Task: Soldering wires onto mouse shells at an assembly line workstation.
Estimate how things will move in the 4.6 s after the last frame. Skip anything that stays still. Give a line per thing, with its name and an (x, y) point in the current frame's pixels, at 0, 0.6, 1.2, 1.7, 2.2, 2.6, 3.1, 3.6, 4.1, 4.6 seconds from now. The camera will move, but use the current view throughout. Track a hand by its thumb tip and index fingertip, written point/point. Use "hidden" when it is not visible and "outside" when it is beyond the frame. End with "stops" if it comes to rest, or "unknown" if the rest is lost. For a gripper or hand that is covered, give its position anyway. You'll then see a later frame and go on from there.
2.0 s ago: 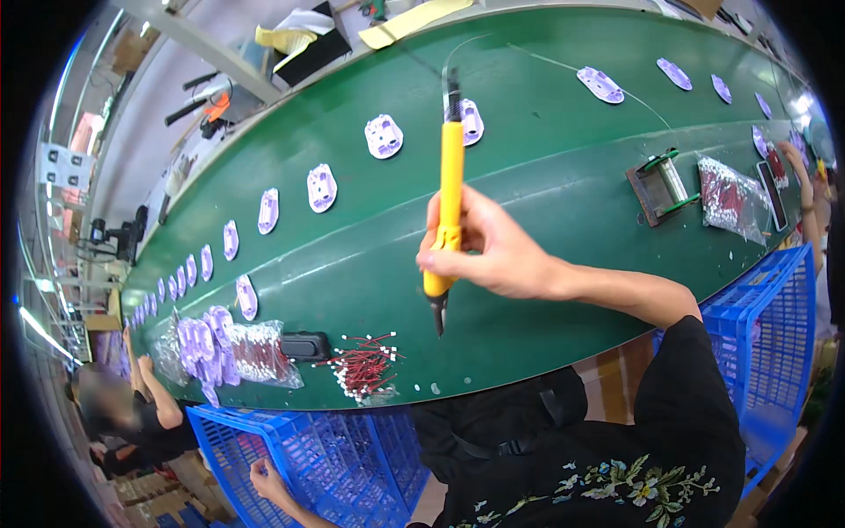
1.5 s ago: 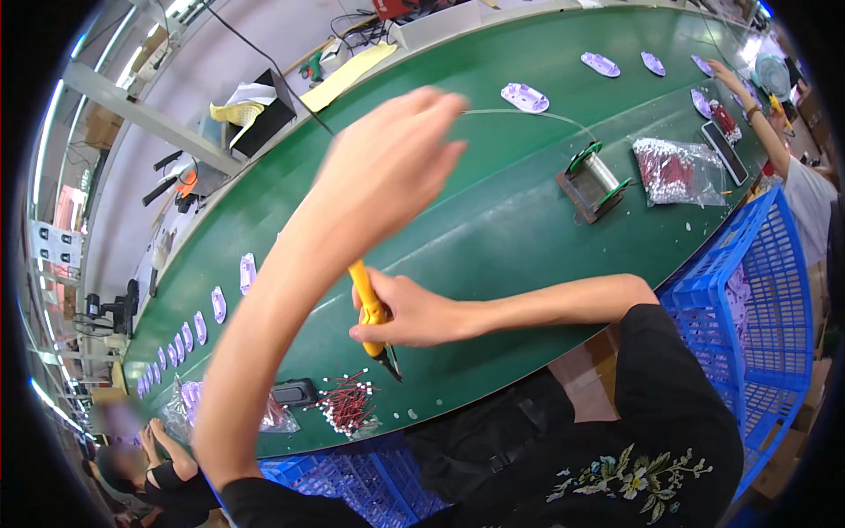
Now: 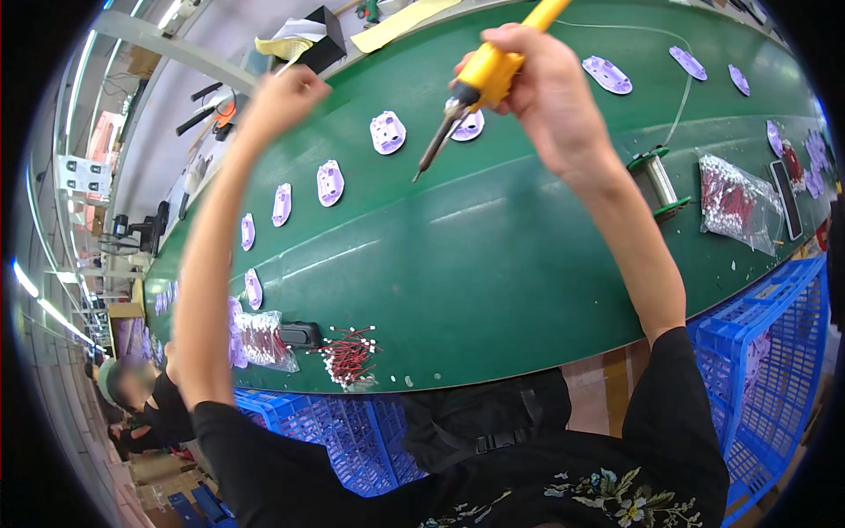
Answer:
yellow soldering iron: (491, 69) (458, 118) (418, 233) (463, 221) (471, 227) (473, 224) (485, 215) (480, 221) (455, 234) (452, 238)
lavender mouse shell: (387, 132) (417, 217) (409, 292) stops
small bunch of red and black wires: hidden hidden hidden hidden hidden (368, 343) (396, 350) (398, 343) (393, 320) (387, 343)
left hand: (330, 82)/(316, 84) (409, 233)/(401, 220) (334, 368)/(325, 356) (323, 355)/(322, 344) (346, 356)/(335, 334) (370, 351)/(369, 333) (393, 376)/(383, 363) (398, 351)/(387, 347) (410, 337)/(404, 324) (415, 383)/(414, 366)
right hand: (486, 35)/(480, 49) (456, 64)/(456, 61) (402, 221)/(410, 198) (460, 201)/(459, 191) (474, 204)/(463, 199) (475, 203)/(464, 199) (496, 190)/(478, 190) (488, 196)/(467, 198) (451, 212)/(452, 201) (445, 221)/(448, 207)

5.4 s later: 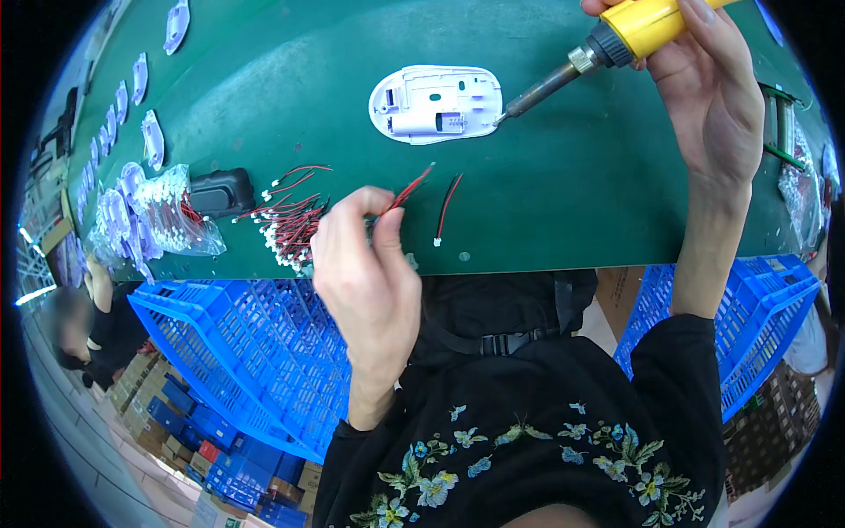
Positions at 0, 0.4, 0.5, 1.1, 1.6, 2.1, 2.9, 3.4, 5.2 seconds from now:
yellow soldering iron: (640, 26) (636, 30) (635, 30) (694, 22) (653, 26) (580, 43) (557, 62) (543, 56) hidden
small bunch of red and black wires: (403, 198) (453, 207) (453, 196) (328, 213) (403, 234) (427, 238) (439, 249) (435, 241) (491, 333)
left hand: (385, 212)/(378, 206) (448, 210)/(427, 202) (453, 206)/(433, 202) (327, 221)/(338, 194) (395, 228)/(379, 222) (405, 233)/(397, 217) (429, 271)/(450, 222) (430, 232)/(415, 219) (492, 345)/(505, 352)

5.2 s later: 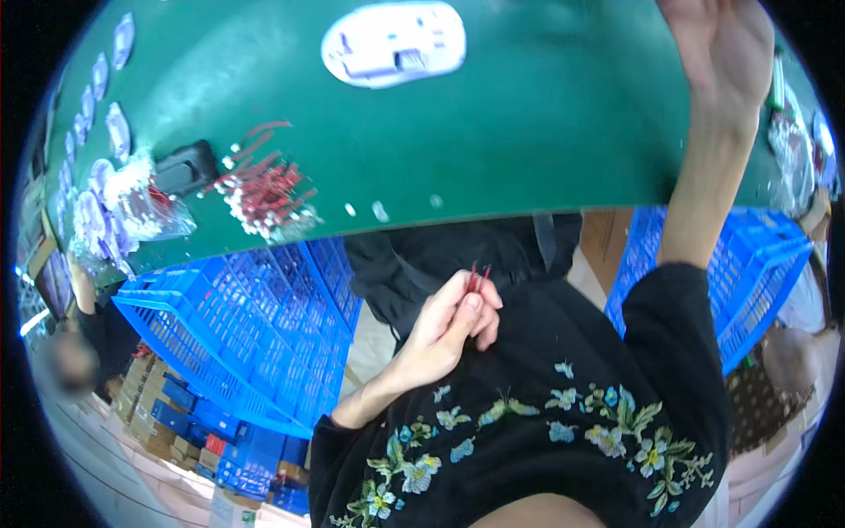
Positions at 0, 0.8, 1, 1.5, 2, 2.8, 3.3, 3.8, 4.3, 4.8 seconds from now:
small bunch of red and black wires: (475, 284) (331, 128) (342, 130) (348, 125) (351, 122) (350, 122) (352, 123) (351, 124) (347, 127) (282, 151)
left hand: (477, 296)/(492, 304) (349, 104)/(348, 110) (358, 105)/(356, 119) (369, 107)/(361, 126) (370, 107)/(361, 127) (369, 105)/(360, 126) (373, 108)/(360, 128) (372, 108)/(361, 126) (366, 109)/(360, 124) (293, 141)/(306, 141)

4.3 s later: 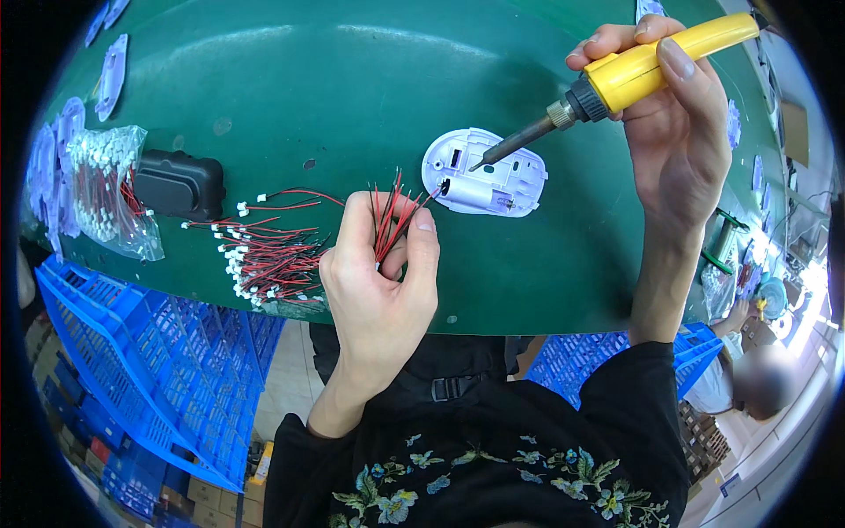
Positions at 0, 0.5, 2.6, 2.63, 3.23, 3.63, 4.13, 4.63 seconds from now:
yellow soldering iron: (625, 78) (637, 81) (676, 133) (677, 133) (671, 138) (665, 131) (674, 138) (623, 141)
small bunch of red and black wires: (391, 224) (323, 232) (388, 260) (388, 265) (398, 275) (358, 273) (371, 285) (431, 281)
left hand: (418, 215)/(405, 227) (343, 228)/(351, 229) (414, 261)/(413, 238) (412, 262)/(410, 239) (412, 266)/(408, 251) (385, 259)/(372, 248) (410, 281)/(379, 245) (460, 259)/(437, 255)
right hand: (685, 57)/(633, 30) (701, 46)/(649, 23) (720, 103)/(683, 76) (718, 99)/(682, 74) (718, 115)/(680, 80) (703, 90)/(670, 69) (717, 114)/(683, 80) (668, 109)/(631, 85)

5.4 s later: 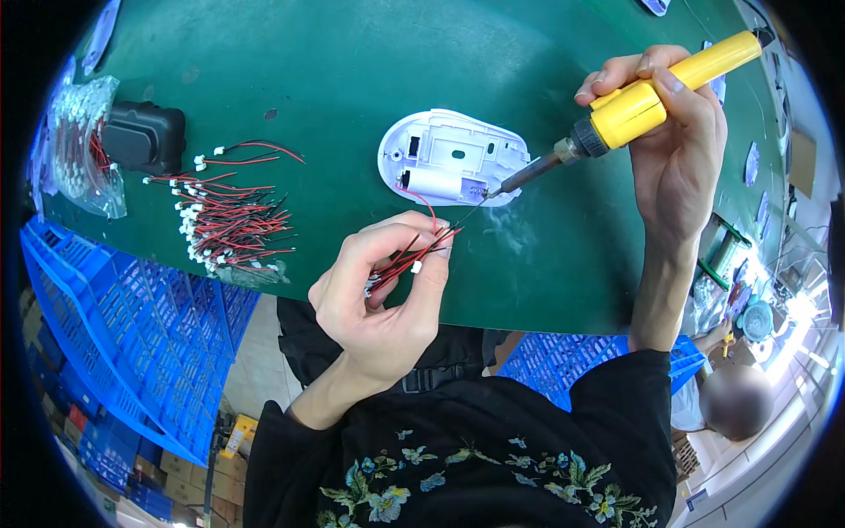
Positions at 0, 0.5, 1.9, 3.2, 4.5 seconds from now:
yellow soldering iron: (629, 115) (624, 115) hidden (662, 108) hidden
lavender mouse shell: (453, 158) (453, 158) (453, 158) (453, 158) (338, 133)
left hand: (436, 244)/(417, 229) (432, 243)/(412, 229) (432, 240)/(412, 226) (437, 240)/(404, 212) (360, 182)/(327, 76)

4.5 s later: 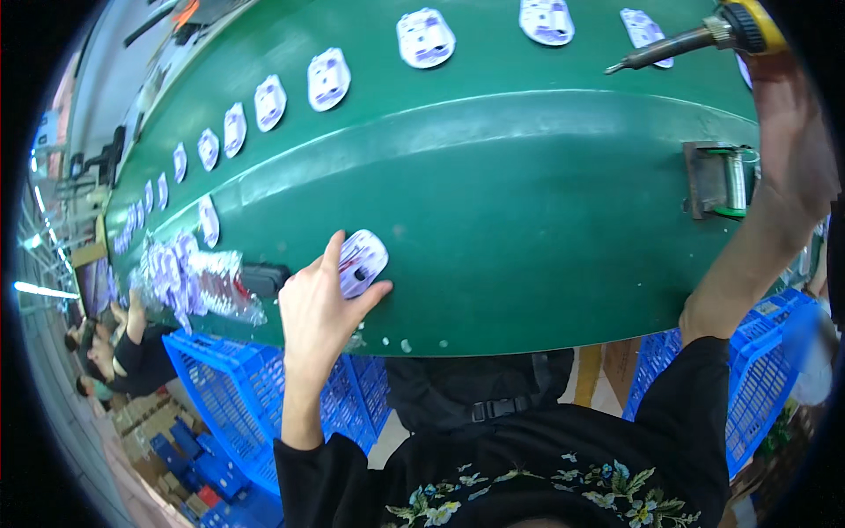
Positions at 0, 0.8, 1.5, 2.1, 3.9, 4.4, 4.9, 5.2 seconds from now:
yellow soldering iron: hidden hidden (530, 104) (433, 148) (436, 156) (442, 148) (465, 117) (460, 125)
lavender mouse shell: (358, 264) (297, 224) stops
lavender mouse shell: (545, 18) (555, 22) (435, 237) stops
small bunch of red and black wires: hidden hidden (394, 270) (393, 283) (396, 279) (394, 279) (382, 288) (371, 291)
left hand: (380, 285)/(341, 238) (563, 26)/(527, 14) (420, 264)/(419, 254) (402, 265)/(406, 265) (402, 261)/(404, 265) (402, 261)/(403, 266) (388, 273)/(391, 277) (383, 274)/(382, 269)

